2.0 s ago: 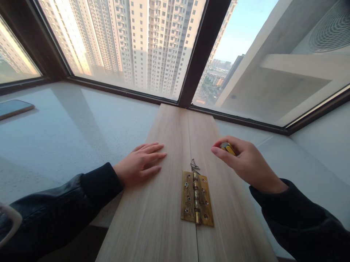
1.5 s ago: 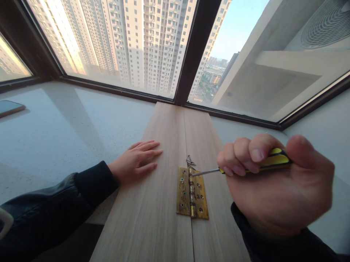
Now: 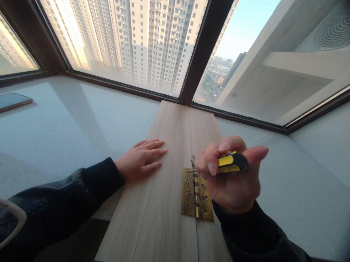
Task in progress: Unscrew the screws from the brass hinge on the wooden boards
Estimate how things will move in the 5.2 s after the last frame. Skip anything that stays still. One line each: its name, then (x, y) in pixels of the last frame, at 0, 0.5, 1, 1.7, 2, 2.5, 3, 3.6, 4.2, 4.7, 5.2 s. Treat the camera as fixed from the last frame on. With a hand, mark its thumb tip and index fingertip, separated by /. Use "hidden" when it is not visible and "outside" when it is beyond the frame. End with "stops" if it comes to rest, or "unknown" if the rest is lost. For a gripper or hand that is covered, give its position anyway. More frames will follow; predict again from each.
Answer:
yellow and black screwdriver: (225, 164) (222, 158) (222, 162) (221, 160) (235, 160) (213, 153) (221, 156) (224, 157) (236, 156) (240, 155) (236, 154)
right hand: (265, 144)/(222, 156) (264, 151)/(222, 145) (249, 161)/(228, 151) (253, 144)/(220, 145) (287, 159)/(228, 157) (243, 140)/(203, 138) (254, 148)/(217, 140) (261, 136)/(222, 145) (262, 123)/(225, 146) (267, 123)/(230, 154) (278, 124)/(228, 150)

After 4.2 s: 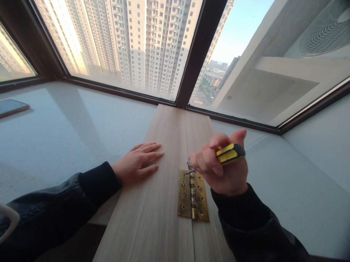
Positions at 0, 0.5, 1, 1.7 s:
right hand: (246, 126)/(214, 147) (251, 126)/(219, 154) (259, 126)/(216, 151) (255, 151)/(218, 154)

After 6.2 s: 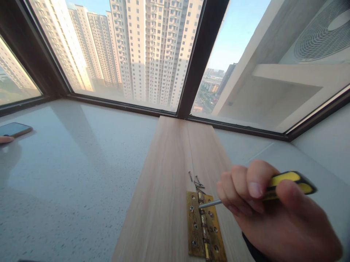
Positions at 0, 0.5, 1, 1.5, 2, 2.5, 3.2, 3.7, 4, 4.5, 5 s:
yellow and black screwdriver: (271, 188) (233, 187) (219, 184) (232, 191) (216, 183) (223, 190) (235, 192) (214, 184) (227, 191) (231, 189) (226, 196)
small metal screw: (191, 209) (192, 213) (194, 218) (195, 217) (193, 218) (192, 219) (194, 220) (192, 218) (191, 220) stops
right hand: (286, 180)/(264, 202) (263, 176)/(223, 184) (229, 171)/(216, 165) (252, 172)/(225, 190) (237, 163)/(212, 161) (247, 176)/(223, 178) (286, 186)/(234, 190) (244, 166)/(207, 174) (280, 180)/(219, 185) (262, 173)/(225, 173) (260, 188)/(226, 184)

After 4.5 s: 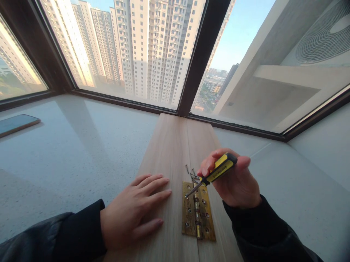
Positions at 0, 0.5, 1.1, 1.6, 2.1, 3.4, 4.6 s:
right hand: (243, 156)/(215, 158) (239, 166)/(214, 166) (245, 162)/(216, 165) (237, 164)/(219, 163) (248, 163)/(212, 166) (239, 164)/(214, 161) (238, 156)/(214, 155)

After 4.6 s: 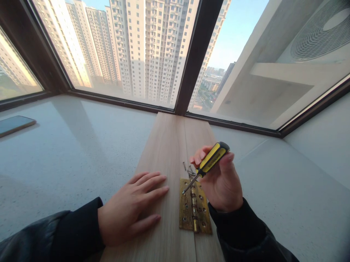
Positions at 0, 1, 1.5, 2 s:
yellow and black screwdriver: (211, 161) (213, 165) (212, 161) (220, 164)
right hand: (229, 151)/(208, 151) (228, 163)/(209, 162) (224, 159)/(206, 158) (251, 155)/(206, 160)

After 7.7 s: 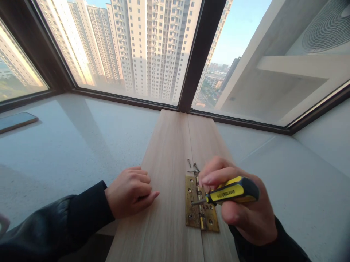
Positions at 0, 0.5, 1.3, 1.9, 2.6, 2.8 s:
yellow and black screwdriver: (227, 194) (233, 206) (247, 236) (240, 220) (239, 225) (263, 230)

